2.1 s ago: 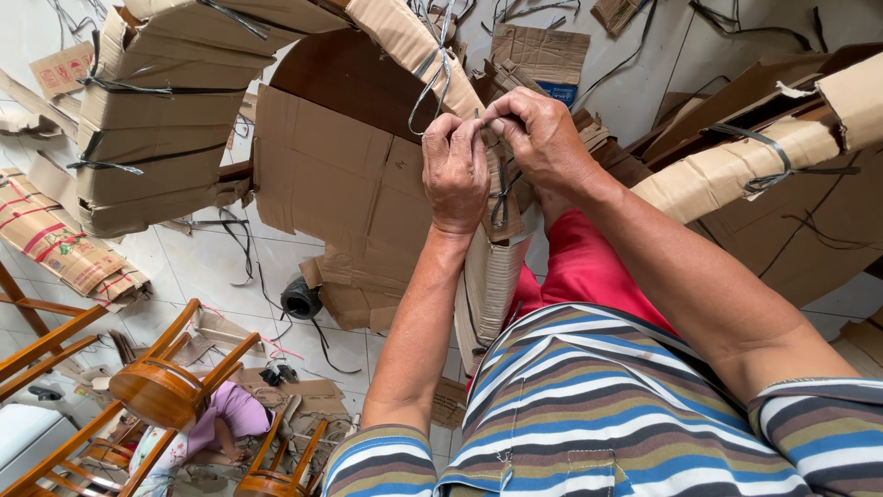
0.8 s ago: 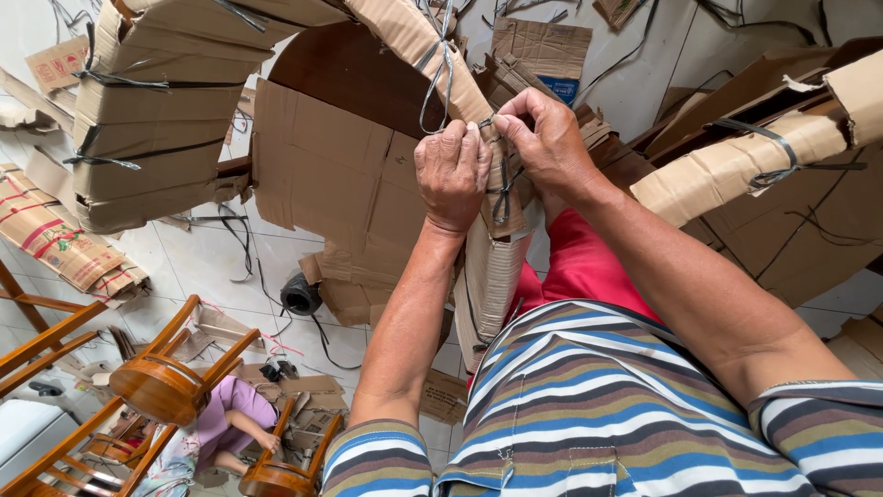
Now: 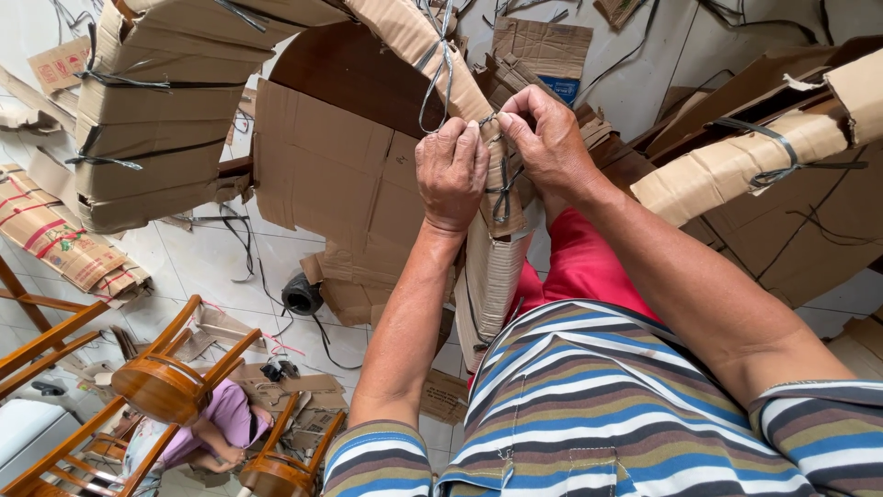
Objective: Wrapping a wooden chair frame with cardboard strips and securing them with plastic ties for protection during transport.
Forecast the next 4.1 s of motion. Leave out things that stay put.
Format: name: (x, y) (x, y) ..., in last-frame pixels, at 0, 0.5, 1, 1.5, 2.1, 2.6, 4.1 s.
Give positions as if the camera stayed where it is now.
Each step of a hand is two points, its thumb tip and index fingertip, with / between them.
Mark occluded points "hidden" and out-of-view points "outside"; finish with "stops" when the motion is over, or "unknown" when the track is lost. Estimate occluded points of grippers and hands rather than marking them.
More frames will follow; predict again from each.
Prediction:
left hand: (475, 132)/(474, 125) (478, 131)/(474, 121) (479, 125)/(473, 127) (477, 122)/(473, 126) (486, 117)/(486, 112) (479, 116)/(475, 114) (477, 127)/(477, 130)
right hand: (503, 117)/(504, 123) (500, 118)/(501, 123) (488, 118)/(492, 118) (485, 123)/(483, 116) (500, 116)/(497, 114) (498, 113)/(496, 110) (487, 113)/(493, 116)

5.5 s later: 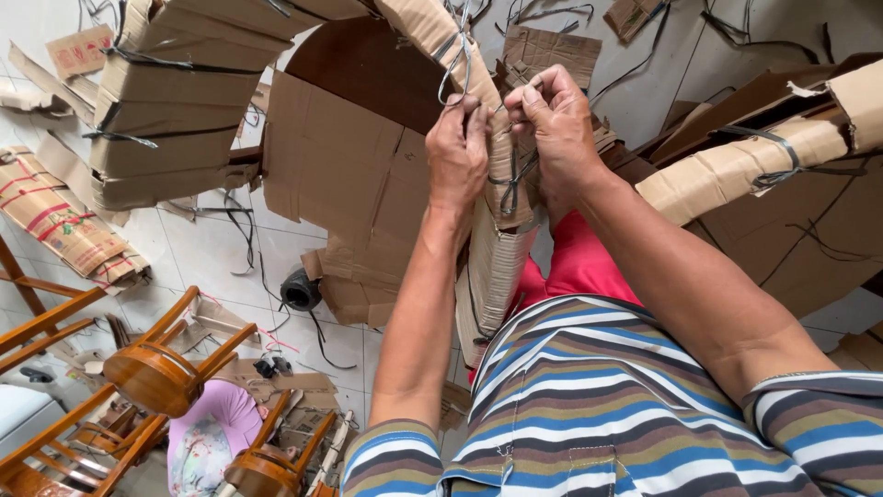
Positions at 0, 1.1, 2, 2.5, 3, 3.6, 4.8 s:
dark plastic tie: (497, 106) (495, 99) (491, 105) (494, 117) (490, 109) (494, 107) (488, 123)
left hand: (481, 110)/(484, 109) (492, 104)/(494, 113) (486, 105)/(477, 101) (489, 127)/(473, 98) (480, 122)/(469, 100) (492, 119)/(486, 117) (526, 277)/(482, 224)
right hand: (521, 87)/(531, 97) (499, 111)/(496, 105) (502, 113)/(500, 113) (498, 117)/(493, 108) (500, 108)/(506, 117) (498, 106)/(501, 110) (473, 190)/(511, 133)

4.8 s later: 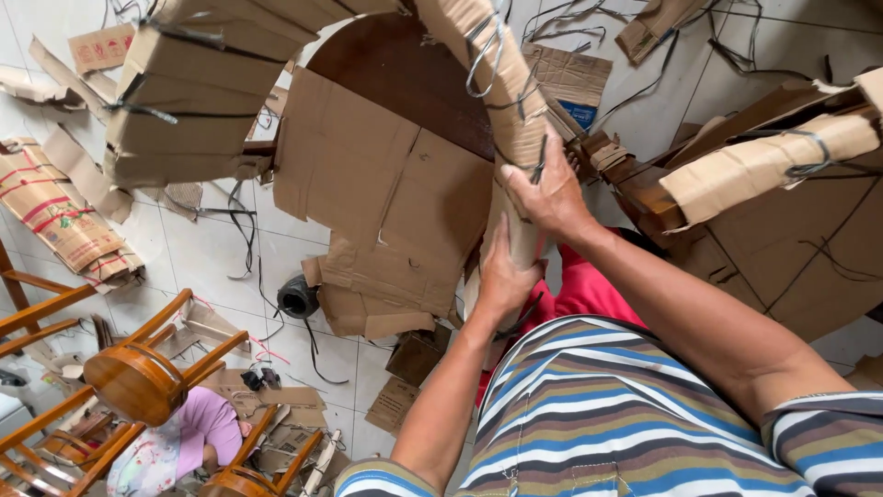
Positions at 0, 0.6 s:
cardboard-wrapped wooden chair: (370, 121) (329, 212)
dark plastic tie: (517, 104) (507, 176)
left hand: (547, 265)/(502, 212) (489, 345)/(479, 296)
right hand: (500, 169)/(540, 114) (501, 208)/(536, 166)

